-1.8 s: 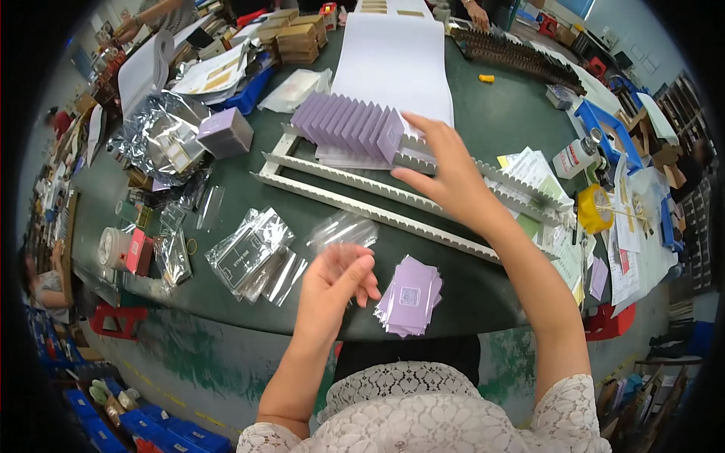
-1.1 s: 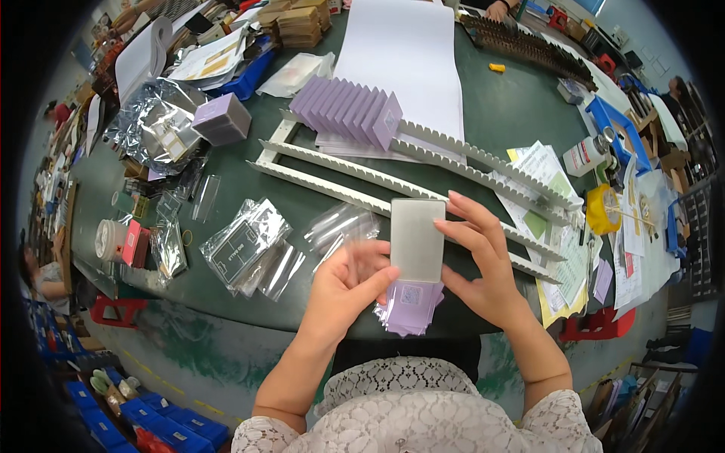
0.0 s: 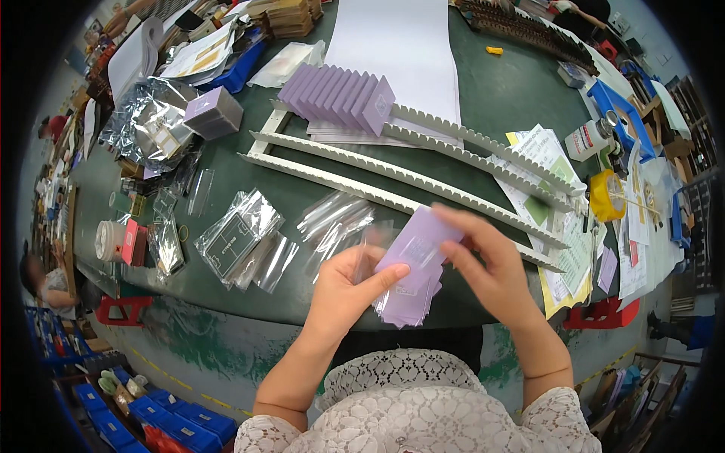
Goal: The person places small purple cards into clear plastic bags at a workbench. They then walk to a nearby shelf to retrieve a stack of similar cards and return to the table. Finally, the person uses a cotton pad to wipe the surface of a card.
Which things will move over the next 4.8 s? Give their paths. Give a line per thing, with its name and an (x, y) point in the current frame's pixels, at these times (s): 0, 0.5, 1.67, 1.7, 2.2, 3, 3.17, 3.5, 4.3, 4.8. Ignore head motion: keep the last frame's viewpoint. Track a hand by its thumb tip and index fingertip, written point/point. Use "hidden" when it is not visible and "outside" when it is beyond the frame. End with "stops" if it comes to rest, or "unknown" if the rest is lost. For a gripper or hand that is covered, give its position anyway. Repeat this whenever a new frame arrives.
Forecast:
purple QR card: (418, 247) (407, 293) (407, 293) (407, 293) (407, 293) hidden hidden hidden hidden hidden
purple QR card: (378, 105) (378, 105) (449, 216) (451, 214) (428, 243) (403, 296) stops
purple QR card: hidden (369, 102) (369, 102) (369, 102) (369, 102) (369, 102) (361, 103) (407, 223) (445, 221) (414, 258)
small bunch of clear plastic bags: (369, 255) (335, 249) (365, 261) (365, 261) (369, 257) (341, 259) (321, 252) (350, 246) (368, 250) (365, 266)
left hand: (403, 269)/(399, 264) (346, 245)/(351, 239) (389, 264)/(395, 258) (389, 267)/(393, 263) (399, 271)/(401, 268) (355, 258)/(365, 249) (337, 255)/(346, 242) (377, 255)/(377, 234) (377, 248)/(383, 248) (384, 266)/(383, 252)
right hand: (443, 257)/(435, 214) (411, 170)/(417, 110) (468, 236)/(467, 226) (472, 230)/(473, 221) (452, 256)/(448, 222) (366, 128)/(372, 72) (361, 143)/(365, 81) (411, 273)/(417, 208) (459, 247)/(456, 234) (447, 269)/(439, 240)

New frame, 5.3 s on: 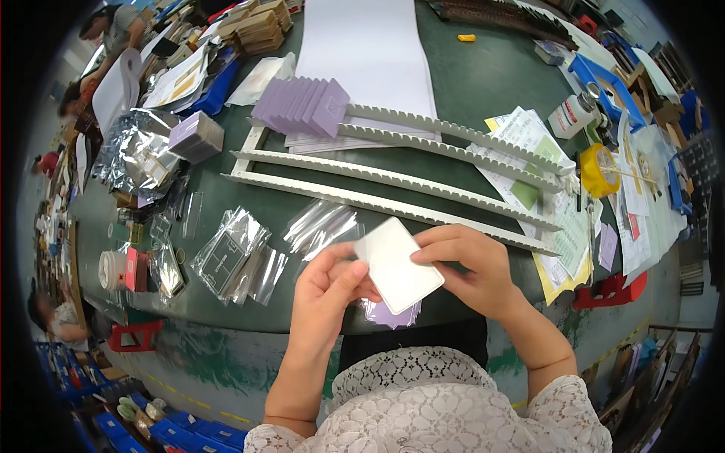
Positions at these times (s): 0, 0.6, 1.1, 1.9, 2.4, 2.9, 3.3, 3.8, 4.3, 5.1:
purple QR card: (399, 265) (423, 229) (403, 245) (141, 215) hidden hidden hidden hidden hidden hidden
purple QR card: (330, 108) (330, 108) (330, 108) (330, 108) (330, 108) (330, 108) (330, 108) (330, 108) (330, 108) (344, 167)
few clear plastic bags: hidden hidden (312, 271) (312, 271) (312, 271) (312, 271) (319, 266) (327, 259) (312, 248) (295, 251)
left hand: (359, 262)/(364, 254) (383, 279)/(392, 271) (381, 280)/(388, 269) (136, 217)/(137, 218) (151, 178)/(156, 184) (187, 211)/(186, 212) (325, 255)/(311, 238) (337, 279)/(319, 257) (343, 292)/(314, 219) (308, 246)/(321, 239)
right hand: (430, 263)/(419, 252) (445, 241)/(443, 228) (432, 248)/(424, 196) (437, 250)/(428, 233) (444, 246)/(432, 233) (419, 256)/(407, 248) (417, 276)/(403, 268) (355, 238)/(341, 195) (345, 234)/(347, 232) (351, 216)/(342, 127)

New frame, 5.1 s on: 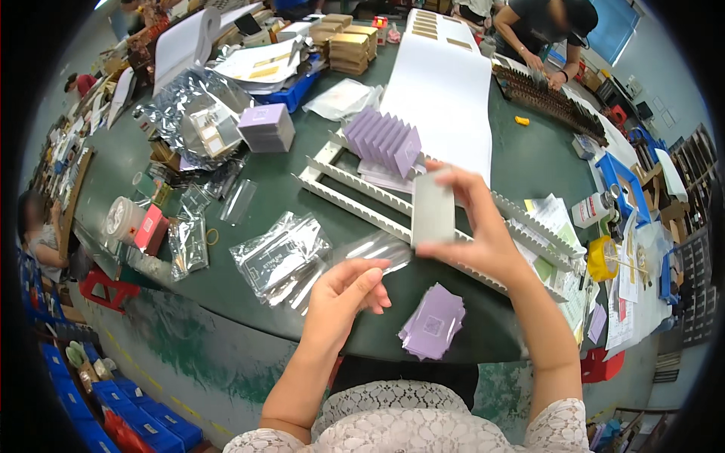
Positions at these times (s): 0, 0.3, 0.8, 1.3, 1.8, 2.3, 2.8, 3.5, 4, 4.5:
purple QR card: (433, 212) (443, 273) (459, 279) (471, 275) (488, 266) (456, 293) (447, 328) stops
purple QR card: (408, 152) (408, 152) (408, 152) (408, 152) (408, 152) (408, 152) (408, 152) (445, 273) (451, 276) (468, 266)
few clear plastic bags: (365, 272) (389, 278) (415, 289) (401, 276) (422, 305) (415, 300) (376, 288) (397, 297) (410, 313) (411, 318)
left hand: (376, 270)/(384, 267) (415, 285)/(418, 285) (432, 293)/(431, 289) (401, 264)/(411, 269) (438, 317)/(435, 314) (436, 310)/(431, 302) (396, 291)/(395, 275) (419, 295)/(418, 278) (423, 297)/(421, 280) (405, 295)/(409, 298)
right hand: (423, 254)/(440, 179) (439, 313)/(457, 248) (466, 306)/(476, 277) (473, 303)/(485, 277) (495, 282)/(490, 270) (466, 303)/(465, 267) (444, 221)/(452, 185) (445, 309)/(465, 249) (470, 298)/(468, 286) (485, 284)/(487, 276)

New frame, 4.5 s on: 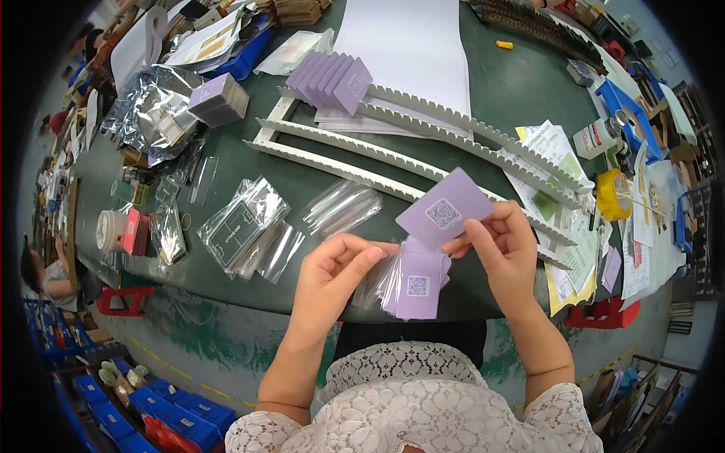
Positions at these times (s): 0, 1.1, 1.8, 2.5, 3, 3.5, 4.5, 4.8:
purple QR card: (444, 211) (390, 284) (408, 273) (415, 282) stops
purple QR card: (352, 86) (352, 86) (352, 86) (352, 86) (356, 84) (393, 208) (442, 203) (438, 218)
few clear plastic bags: (379, 279) (386, 282) (407, 273) (406, 277) (406, 277) (406, 277) hidden hidden
stack of clear plastic bags: (342, 208) (342, 208) (354, 216) (334, 224) (298, 235) (340, 230) (372, 259) (376, 264)
left hand: (373, 252)/(379, 254) (392, 254)/(397, 250) (343, 231)/(332, 210) (339, 219)/(355, 178) (311, 216)/(323, 213) (373, 228)/(376, 225) (411, 274)/(408, 268) (413, 273)/(414, 263)
right hand: (469, 230)/(472, 220) (429, 282)/(412, 252) (434, 268)/(424, 241) (347, 254)/(350, 242) (346, 110)/(352, 60) (416, 253)/(417, 174) (463, 212)/(468, 203) (456, 231)/(464, 216)

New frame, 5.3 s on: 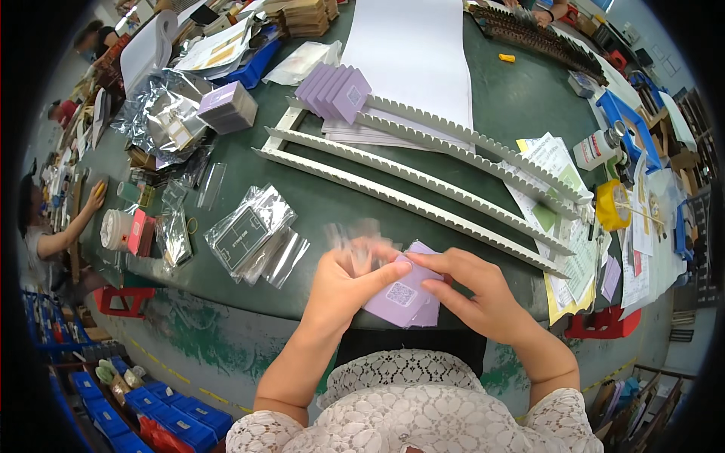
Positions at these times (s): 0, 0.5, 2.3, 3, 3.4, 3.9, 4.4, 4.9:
purple QR card: (401, 292) (420, 289) (420, 289) (420, 289) (420, 289) (420, 289) hidden hidden
purple QR card: (352, 95) (352, 95) (431, 217) (434, 226) (426, 237) (426, 245) (407, 284) (415, 285)
stack of clear plastic bags: (360, 254) (334, 255) (379, 269) (379, 269) (382, 274) (380, 272) (366, 253) (333, 259)
left hand: (403, 268)/(398, 255) (359, 246)/(368, 249) (418, 291)/(411, 281) (432, 297)/(421, 254) (433, 298)/(427, 258) (420, 281)/(418, 261) (405, 261)/(403, 250) (360, 249)/(367, 251)
right hand: (431, 292)/(415, 258) (368, 131)/(373, 76) (464, 226)/(471, 210) (463, 237)/(471, 218) (454, 244)/(460, 228) (451, 238)/(449, 228) (433, 288)/(417, 258) (360, 130)/(364, 72)

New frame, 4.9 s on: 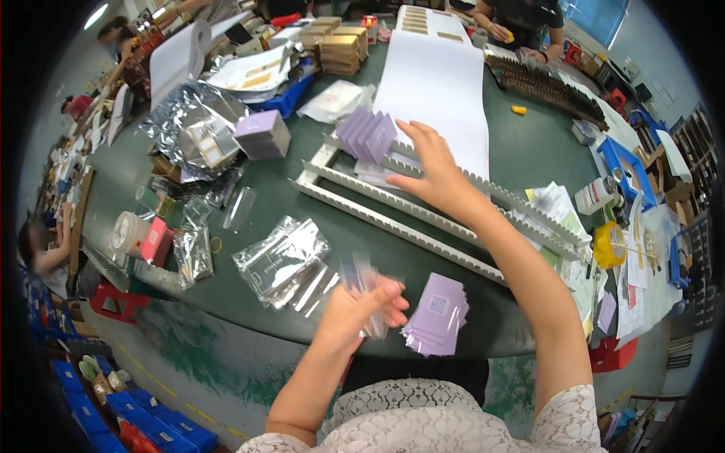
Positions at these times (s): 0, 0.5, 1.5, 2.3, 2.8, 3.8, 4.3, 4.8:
purple QR card: (382, 138) (422, 238) (474, 262) (466, 271) (472, 261) (442, 301) (432, 312) (432, 312)
stack of clear plastic bags: (365, 292) (355, 275) (403, 294) (403, 296) (403, 297) (393, 289) (368, 277) (355, 284)
left hand: (392, 284)/(395, 287) (389, 267)/(393, 262) (441, 310)/(434, 308) (438, 300)/(432, 300) (441, 306)/(434, 306) (431, 298)/(422, 294) (375, 256)/(390, 244) (378, 278)/(391, 275)
right hand: (394, 177)/(403, 123) (424, 283)/(429, 213) (490, 277)/(488, 273) (481, 279)/(479, 277) (486, 275)/(485, 269) (461, 305)/(445, 274) (427, 320)/(426, 311) (380, 157)/(390, 117)

